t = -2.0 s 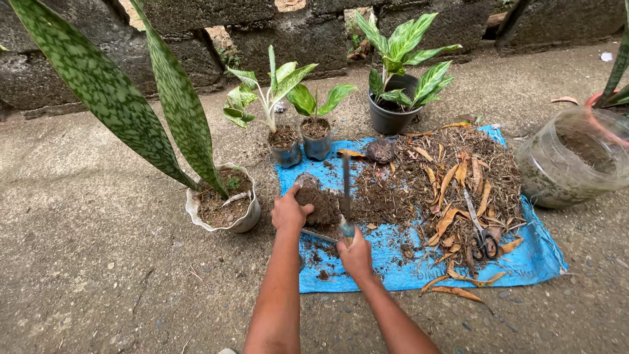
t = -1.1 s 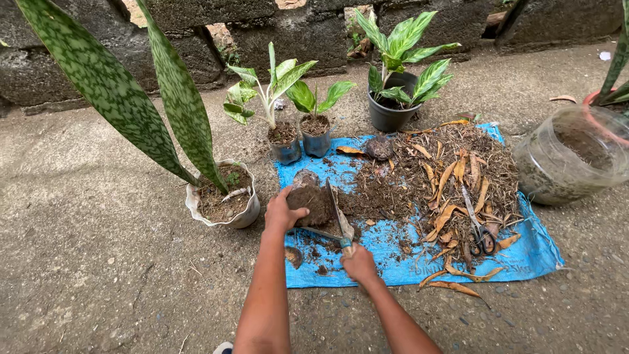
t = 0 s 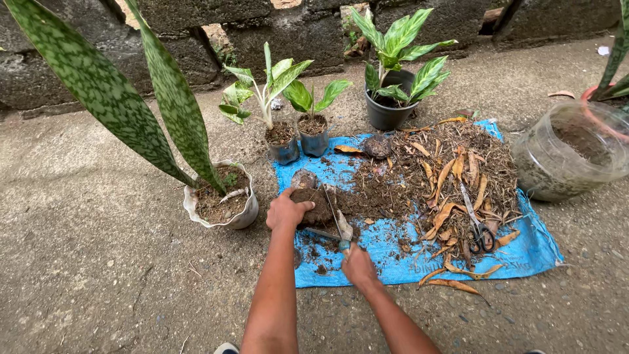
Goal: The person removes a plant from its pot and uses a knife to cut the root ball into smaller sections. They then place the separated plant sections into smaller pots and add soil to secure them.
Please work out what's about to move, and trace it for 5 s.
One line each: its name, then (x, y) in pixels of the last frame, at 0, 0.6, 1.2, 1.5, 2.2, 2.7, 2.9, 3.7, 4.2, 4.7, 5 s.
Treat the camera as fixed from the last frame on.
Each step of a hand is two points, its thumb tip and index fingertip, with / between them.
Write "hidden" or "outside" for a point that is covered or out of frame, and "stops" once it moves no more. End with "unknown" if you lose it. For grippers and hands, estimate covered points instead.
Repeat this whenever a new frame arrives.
long knife with blue-banded handle: (339, 230) (344, 212) (343, 230) (348, 215) (338, 231) (339, 232) (342, 212) (336, 225) (338, 232) (339, 234) (349, 213)

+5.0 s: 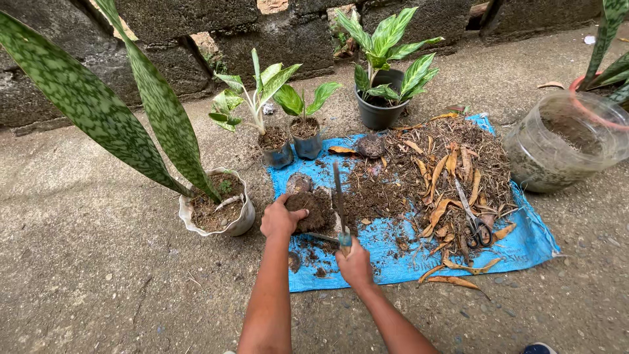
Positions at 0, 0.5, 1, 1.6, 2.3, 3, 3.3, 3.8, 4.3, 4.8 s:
long knife with blue-banded handle: (342, 218) (337, 230) (336, 236) (334, 238) (333, 214) (330, 205) (336, 236) (340, 237) (338, 229) (340, 215)
left hand: (307, 215)/(287, 196) (305, 218)/(287, 200) (306, 220)/(286, 199) (305, 223)/(285, 203) (306, 223)/(286, 202) (308, 224)/(280, 206) (314, 228)/(285, 211) stops
right hand: (340, 256)/(342, 250) (339, 256)/(343, 254) (344, 267)/(348, 260) (340, 265)/(344, 261) (338, 248)/(344, 238) (332, 236)/(340, 230) (340, 256)/(345, 251) (341, 262)/(347, 252) (341, 259)/(344, 249) (337, 247)/(341, 241)

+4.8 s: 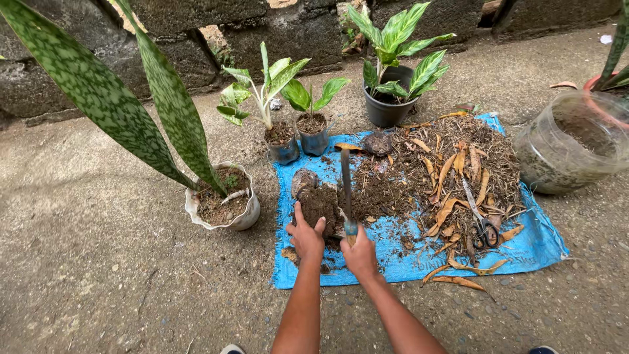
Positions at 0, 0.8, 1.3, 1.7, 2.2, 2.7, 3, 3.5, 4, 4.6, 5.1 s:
long knife with blue-banded handle: (349, 208) (341, 229) (342, 235) (340, 222) (346, 208) (338, 216) (339, 219) (346, 203) (345, 207) (342, 213) (339, 217)
right hand: (344, 241)/(348, 235) (346, 259)/(351, 252) (344, 264)/(349, 257) (340, 251)/(345, 245) (342, 241)/(347, 235) (340, 248)/(344, 240) (339, 252)/(341, 244) (338, 236)/(345, 230) (342, 242)/(347, 236) (341, 245)/(344, 242) (341, 250)/(344, 247)

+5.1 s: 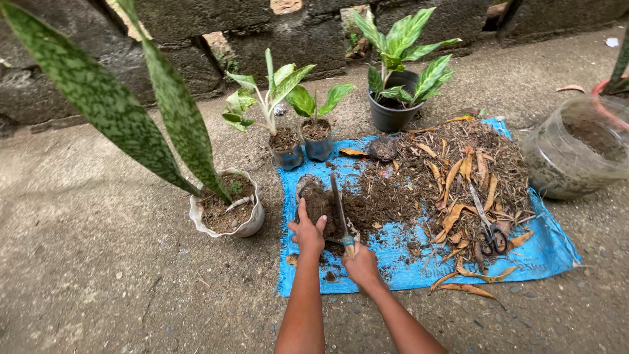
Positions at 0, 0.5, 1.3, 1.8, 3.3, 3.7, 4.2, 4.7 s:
long knife with blue-banded handle: (344, 225) (341, 234) (350, 209) (343, 212) (335, 242) (350, 218) (341, 230) (336, 236)
right hand: (345, 259)/(348, 256) (343, 262)/(348, 260) (345, 243)/(349, 241) (344, 248)/(349, 244) (339, 268)/(338, 265) (344, 250)/(348, 245) (339, 258)/(343, 256) (339, 270)/(341, 267)

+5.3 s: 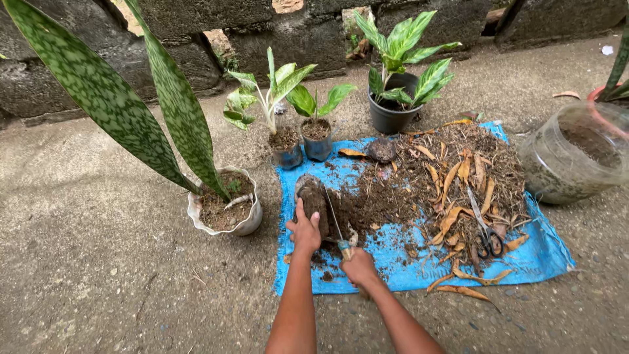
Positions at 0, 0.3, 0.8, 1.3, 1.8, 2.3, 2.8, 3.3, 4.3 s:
long knife with blue-banded handle: (340, 234) (350, 220) (349, 215) (347, 215) (335, 231) (338, 241) (361, 202) (351, 226) (344, 238)
right hand: (344, 267)/(346, 265) (339, 254)/(340, 255) (339, 247)/(341, 244) (340, 249)/(344, 246) (336, 257)/(340, 253) (343, 272)/(349, 264) (349, 234)/(356, 232) (352, 250)/(361, 246) (349, 263)/(356, 258)

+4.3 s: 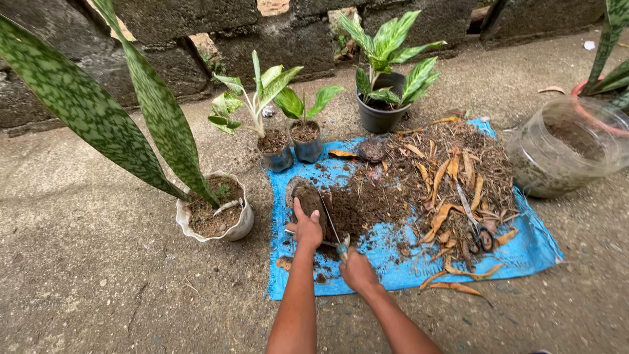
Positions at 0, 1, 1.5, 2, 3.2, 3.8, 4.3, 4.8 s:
long knife with blue-banded handle: (337, 237) (338, 238) (348, 211) (343, 212) (338, 243) (345, 219) (338, 230) (339, 239)
brown root ball of soil: (309, 205) (308, 204) (310, 207) (310, 209) (285, 207) (294, 210) stops
left hand: (316, 213)/(293, 200) (315, 212)/(293, 199) (315, 212)/(293, 200) (315, 214)/(292, 201) (298, 211)/(261, 210) (304, 214)/(276, 224) (281, 213)/(259, 226) (290, 210)/(255, 220)
right hand: (343, 261)/(350, 256) (340, 261)/(346, 255) (341, 242)/(346, 239) (339, 246)/(343, 240) (349, 270)/(353, 264) (346, 250)/(353, 245) (349, 262)/(354, 255) (346, 267)/(351, 260)

